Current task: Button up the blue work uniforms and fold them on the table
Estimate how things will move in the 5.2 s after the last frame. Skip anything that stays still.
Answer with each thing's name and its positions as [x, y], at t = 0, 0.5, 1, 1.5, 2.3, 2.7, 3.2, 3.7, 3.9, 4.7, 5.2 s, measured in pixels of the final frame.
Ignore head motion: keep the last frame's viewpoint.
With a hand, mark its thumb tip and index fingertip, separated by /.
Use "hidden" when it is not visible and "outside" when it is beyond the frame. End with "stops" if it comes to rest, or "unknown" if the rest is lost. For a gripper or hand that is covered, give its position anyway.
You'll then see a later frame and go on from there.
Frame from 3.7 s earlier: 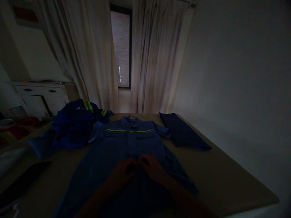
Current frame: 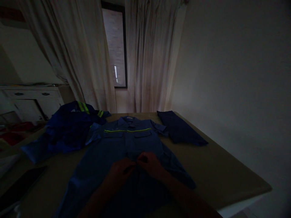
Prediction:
left hand: [132, 168]/[137, 166] [132, 167]/[135, 164] [131, 167]/[132, 169] [131, 166]/[134, 166] [133, 166]/[132, 162] [133, 166]/[130, 164] [132, 165]/[129, 163] [132, 163]/[128, 162] [133, 164]/[130, 163] [133, 162]/[129, 164] [132, 161]/[128, 162]
right hand: [138, 163]/[137, 163] [136, 164]/[137, 166] [137, 166]/[135, 165] [136, 166]/[134, 164] [136, 169]/[134, 167] [136, 169]/[135, 167] [134, 166]/[133, 166] [135, 166]/[131, 167] [136, 167]/[131, 167] [136, 165]/[133, 165] [137, 166]/[135, 163]

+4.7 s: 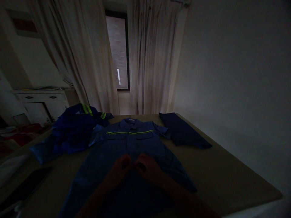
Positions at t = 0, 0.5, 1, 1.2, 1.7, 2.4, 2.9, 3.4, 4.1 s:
left hand: [134, 163]/[131, 165] [134, 163]/[129, 164] [136, 168]/[137, 165] [135, 169]/[137, 163] [136, 170]/[137, 164] [134, 173]/[137, 165] [135, 172]/[138, 159] [137, 166]/[137, 160] [130, 191]/[131, 174]
right hand: [137, 167]/[134, 167] [138, 168]/[137, 165] [137, 168]/[137, 166] [137, 170]/[136, 167] [137, 169]/[136, 167] [135, 172]/[135, 171] [136, 169]/[136, 168] [138, 164]/[136, 165] [133, 162]/[134, 160]

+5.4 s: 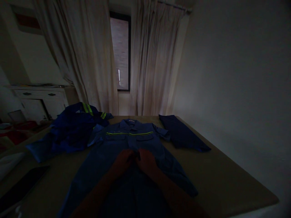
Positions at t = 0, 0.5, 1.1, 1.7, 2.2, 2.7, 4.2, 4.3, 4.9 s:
left hand: [132, 158]/[136, 157] [132, 155]/[133, 155] [132, 157]/[133, 157] [132, 157]/[134, 157] [132, 157]/[134, 158] [132, 158]/[134, 158] [133, 155]/[132, 151] stops
right hand: [136, 158]/[138, 155] [137, 154]/[136, 153] [136, 154]/[134, 150] [137, 156]/[136, 155] [136, 158]/[136, 157] stops

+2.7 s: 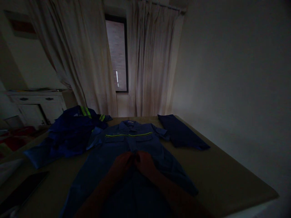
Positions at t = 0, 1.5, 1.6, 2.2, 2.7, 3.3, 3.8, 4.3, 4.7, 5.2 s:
left hand: [131, 159]/[134, 159] [132, 156]/[132, 153] [132, 156]/[131, 153] [132, 157]/[132, 154] [131, 157]/[131, 158] [131, 161]/[133, 163] [131, 160]/[133, 161] [131, 159]/[132, 161] [132, 157]/[130, 160] [132, 154]/[132, 158]

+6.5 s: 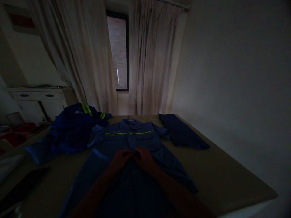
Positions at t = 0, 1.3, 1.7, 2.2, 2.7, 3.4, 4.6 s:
left hand: [133, 154]/[132, 158] [132, 154]/[128, 160] [132, 154]/[128, 159] [132, 153]/[131, 158] [132, 156]/[130, 159] [131, 153]/[132, 157] [124, 146]/[130, 142]
right hand: [135, 157]/[134, 155] [134, 154]/[132, 156] [133, 156]/[132, 157] [134, 153]/[132, 154] [135, 152]/[134, 153] [136, 155]/[135, 153] [134, 145]/[133, 144]

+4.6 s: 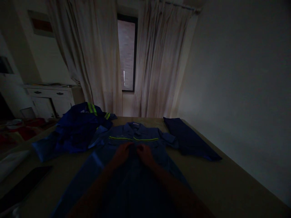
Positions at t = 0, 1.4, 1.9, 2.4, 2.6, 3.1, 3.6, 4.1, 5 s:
left hand: [127, 151]/[132, 146] [132, 152]/[134, 154] [131, 152]/[133, 152] [132, 152]/[133, 150] [131, 152]/[133, 150] [133, 152]/[132, 148] [132, 153]/[132, 150] [133, 152]/[134, 154] [130, 152]/[133, 153]

